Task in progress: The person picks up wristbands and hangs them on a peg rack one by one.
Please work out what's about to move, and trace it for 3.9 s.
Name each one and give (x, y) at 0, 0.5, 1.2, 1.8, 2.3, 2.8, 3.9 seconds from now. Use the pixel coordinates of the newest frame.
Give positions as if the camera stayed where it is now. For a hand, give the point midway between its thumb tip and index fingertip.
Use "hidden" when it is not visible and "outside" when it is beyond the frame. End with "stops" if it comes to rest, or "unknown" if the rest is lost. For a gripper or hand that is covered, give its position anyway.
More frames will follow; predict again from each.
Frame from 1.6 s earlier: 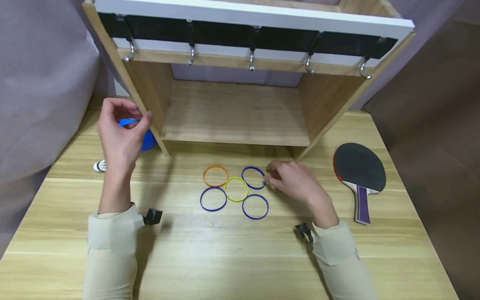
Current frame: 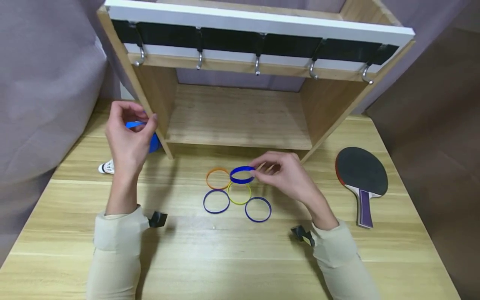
blue wristband: (243, 174) (142, 93) (148, 80) stops
right hand: (258, 170) (186, 100) (188, 89) (199, 99) (267, 170) (272, 196) (275, 196)

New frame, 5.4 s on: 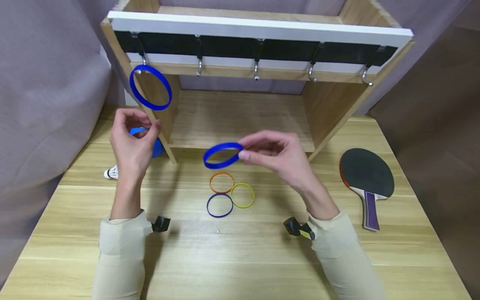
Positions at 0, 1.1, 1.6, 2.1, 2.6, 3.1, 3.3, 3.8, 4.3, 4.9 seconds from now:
blue wristband: (223, 155) (205, 89) stops
yellow wristband: (242, 196) (242, 196) (242, 196) (242, 196) (242, 196) (247, 193) (244, 192) (239, 145) (249, 93) (251, 94)
right hand: (250, 151) (237, 97) (244, 104) (263, 163) (256, 187) (263, 186) (259, 181) (259, 131) (279, 76) (276, 78)

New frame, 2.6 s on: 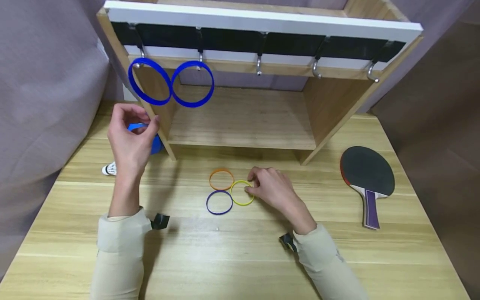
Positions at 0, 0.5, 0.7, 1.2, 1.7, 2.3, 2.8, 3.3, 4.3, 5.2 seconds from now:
yellow wristband: (242, 193) (247, 191) (244, 190) (240, 143) (251, 89) (253, 89) (257, 84) stops
right hand: (256, 184) (263, 183) (259, 178) (261, 128) (283, 72) (280, 73) (286, 76) (256, 150) (241, 176) (243, 166)

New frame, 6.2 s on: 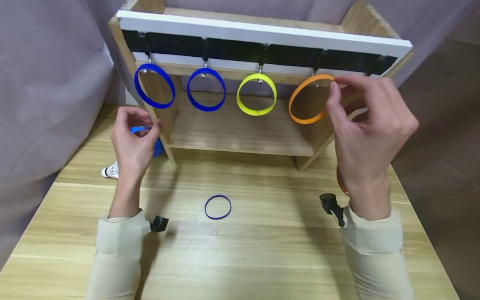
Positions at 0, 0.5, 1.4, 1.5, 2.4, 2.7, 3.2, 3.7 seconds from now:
blue wristband: (217, 207) (217, 207) (217, 207) (217, 207) (221, 205) (221, 205) (244, 189) (355, 110)
right hand: (346, 81) (338, 86) (256, 163) (248, 172) (238, 196) (238, 196) (260, 175) (392, 95)

